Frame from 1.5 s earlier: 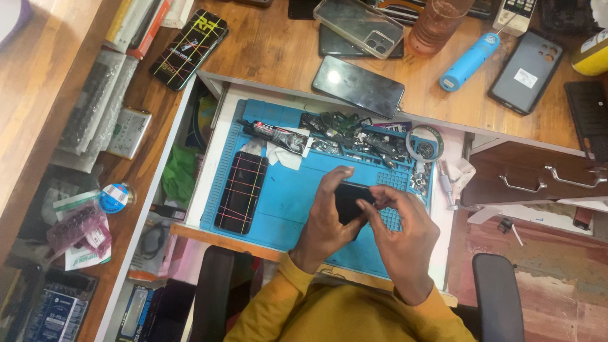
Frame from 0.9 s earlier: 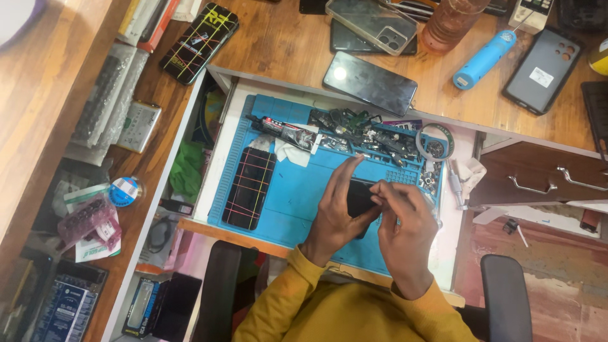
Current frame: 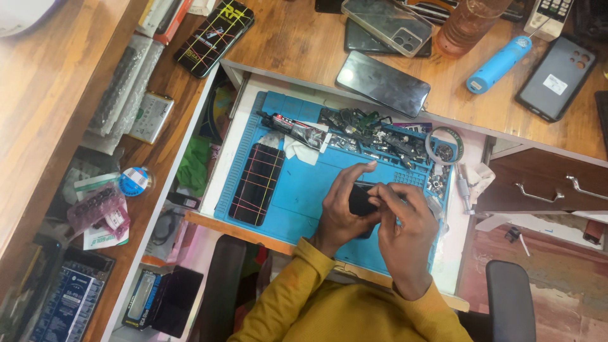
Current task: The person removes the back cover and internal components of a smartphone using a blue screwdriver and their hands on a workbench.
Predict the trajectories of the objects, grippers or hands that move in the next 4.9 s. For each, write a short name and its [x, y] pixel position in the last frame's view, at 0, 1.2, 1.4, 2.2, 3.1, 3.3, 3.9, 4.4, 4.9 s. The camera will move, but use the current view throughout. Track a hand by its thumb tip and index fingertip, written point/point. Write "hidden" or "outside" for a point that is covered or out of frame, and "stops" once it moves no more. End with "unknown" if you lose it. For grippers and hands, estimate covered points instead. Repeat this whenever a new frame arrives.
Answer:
smartphone body: [362, 199] [353, 209] [352, 211] [352, 217] [352, 219] [351, 210] [367, 209] [354, 206] [345, 204]
dark gray phone back cover: [362, 203] [352, 216] [351, 218] [350, 229] [349, 229] [351, 229] [361, 229] [360, 240] [363, 249]
left hand: [390, 210]/[370, 164] [333, 198]/[374, 178] [336, 175]/[374, 187] [346, 201]/[373, 193] [348, 194]/[376, 200] [352, 182]/[373, 191] [372, 187]/[401, 189] [368, 194]/[377, 188] [355, 182]/[360, 172]
right hand: [382, 198]/[376, 183] [374, 197]/[372, 183] [379, 205]/[358, 183] [366, 214]/[367, 209] [373, 222]/[357, 210] [371, 228]/[357, 222] [387, 225]/[378, 219] [385, 250]/[373, 245] [386, 263]/[376, 258]

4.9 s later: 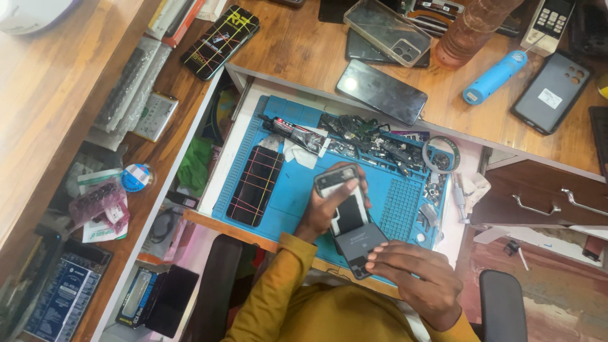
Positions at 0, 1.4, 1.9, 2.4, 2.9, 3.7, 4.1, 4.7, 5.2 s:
smartphone body: [346, 205] [352, 195] [348, 195] [349, 188] [354, 186] [356, 185] [354, 184] [353, 183] [319, 196]
dark gray phone back cover: [362, 250] [389, 206] [392, 206] [376, 181] [380, 183] [383, 183] [385, 184] [381, 185] [345, 192]
left hand: [356, 184]/[361, 175] [367, 192]/[358, 169] [369, 195]/[354, 164] [379, 199]/[358, 170] [386, 202]/[362, 169] [385, 199]/[364, 170] [382, 205]/[363, 174] [379, 204]/[366, 165] [343, 205]/[334, 159]
right hand: [384, 264]/[374, 259] [370, 230]/[374, 238] [376, 226]/[377, 237] [376, 229]/[379, 208] [376, 226]/[378, 220] [378, 224]/[382, 223] [372, 229]/[377, 227] [376, 226]/[384, 227] [357, 248]/[368, 197]

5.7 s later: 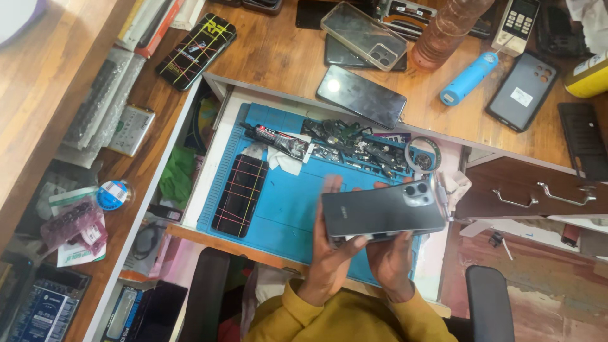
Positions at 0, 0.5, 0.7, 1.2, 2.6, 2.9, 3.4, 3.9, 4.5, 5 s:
smartphone body: [375, 236] [379, 233] [370, 228] [367, 230] [384, 234] [393, 226] [394, 217] [398, 212] [367, 223] [361, 228]
dark gray phone back cover: [382, 211] [368, 218] [363, 222] [363, 221] [334, 234] [337, 230] [335, 226] [334, 240] [313, 227] [333, 230]
left hand: [363, 242]/[329, 183] [375, 228]/[372, 184] [361, 230]/[365, 186] [362, 223]/[362, 184] [340, 203]/[350, 183] [332, 199]/[338, 176] [313, 199]/[314, 173] [312, 214]/[317, 191] [297, 199]/[300, 172] [331, 203]/[337, 177]
right hand: [411, 233]/[405, 186] [367, 236]/[369, 209] [362, 250]/[367, 212] [366, 247]/[366, 213] [392, 235]/[375, 219] [401, 225]/[389, 205] [405, 216]/[389, 197] [411, 211]/[398, 190] [377, 211]/[385, 196] [371, 209]/[372, 201]

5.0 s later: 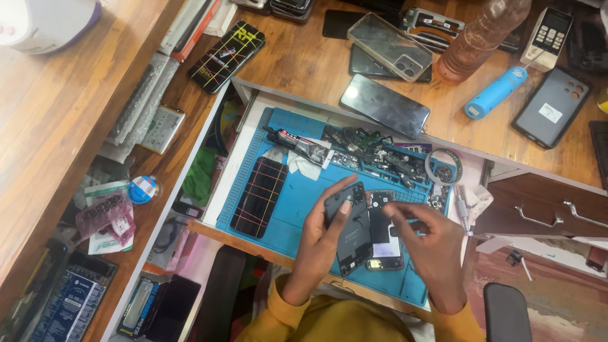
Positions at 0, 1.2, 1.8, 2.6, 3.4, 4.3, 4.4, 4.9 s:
dark gray phone back cover: [350, 229] [319, 206] [324, 193] [322, 193] [316, 183] [304, 184] [301, 184] [309, 195]
left hand: [349, 203]/[356, 178] [315, 175]/[301, 145] [317, 158]/[310, 129] [339, 191]/[334, 160] [319, 177]/[338, 155] [301, 188]/[328, 149] [296, 185]/[326, 148] [321, 202]/[316, 155]
right hand: [388, 211]/[390, 203] [390, 223]/[386, 223] [377, 232]/[372, 213] [366, 218]/[369, 211] [373, 232]/[371, 224] [350, 221]/[346, 214] [358, 226]/[352, 217] [373, 225]/[360, 228]

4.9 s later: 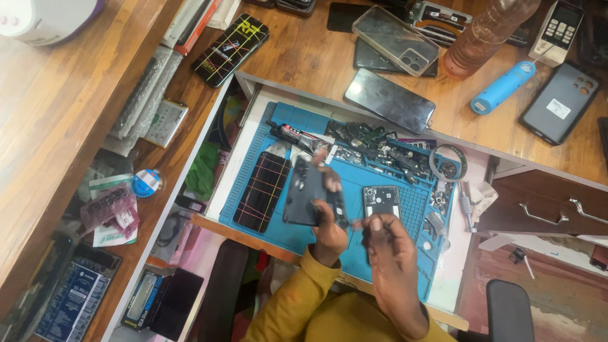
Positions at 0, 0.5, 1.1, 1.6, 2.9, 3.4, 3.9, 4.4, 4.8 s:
dark gray phone back cover: [313, 194] [301, 179] [368, 232] [392, 257] hidden [356, 248] [371, 248] stops
left hand: [326, 201]/[320, 153] [268, 185]/[309, 151] [331, 216]/[365, 180] [377, 241]/[407, 225] [369, 207]/[385, 186] [354, 201]/[380, 193] [370, 205]/[392, 203] [374, 204]/[388, 180] [366, 206]/[384, 181]
right hand: [377, 224]/[364, 226] [505, 212]/[506, 228] [493, 213]/[499, 195] [448, 225]/[444, 206] [393, 208]/[388, 212] [488, 209]/[472, 215] [392, 204]/[395, 191] [404, 197]/[407, 193] [399, 189]/[397, 192]

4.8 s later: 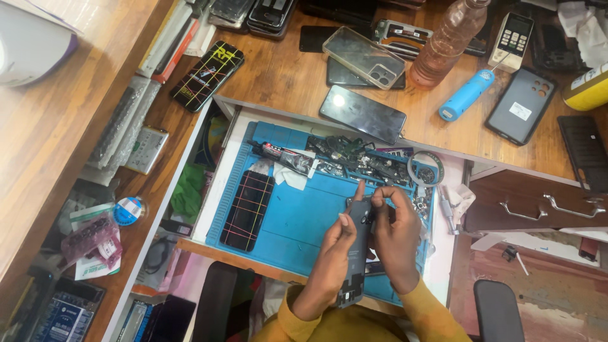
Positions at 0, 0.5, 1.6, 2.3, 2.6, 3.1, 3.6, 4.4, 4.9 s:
dark gray phone back cover: [356, 252] [356, 256] hidden [342, 253] [362, 257] [376, 259] [369, 245] stops
left hand: [343, 214]/[361, 188] [337, 209]/[369, 190] [348, 213]/[360, 188] [289, 199]/[349, 173] [313, 194]/[373, 171] [369, 214]/[379, 184] [349, 212]/[348, 200] [349, 210]/[344, 202] [343, 211]/[337, 202]
right hand: [376, 194]/[375, 198] [398, 196]/[397, 202] [374, 208]/[372, 205] [503, 246]/[503, 236] [506, 218]/[520, 213] [380, 233]/[370, 227] [366, 232]/[368, 228] [364, 230]/[367, 230] [366, 227]/[366, 227]

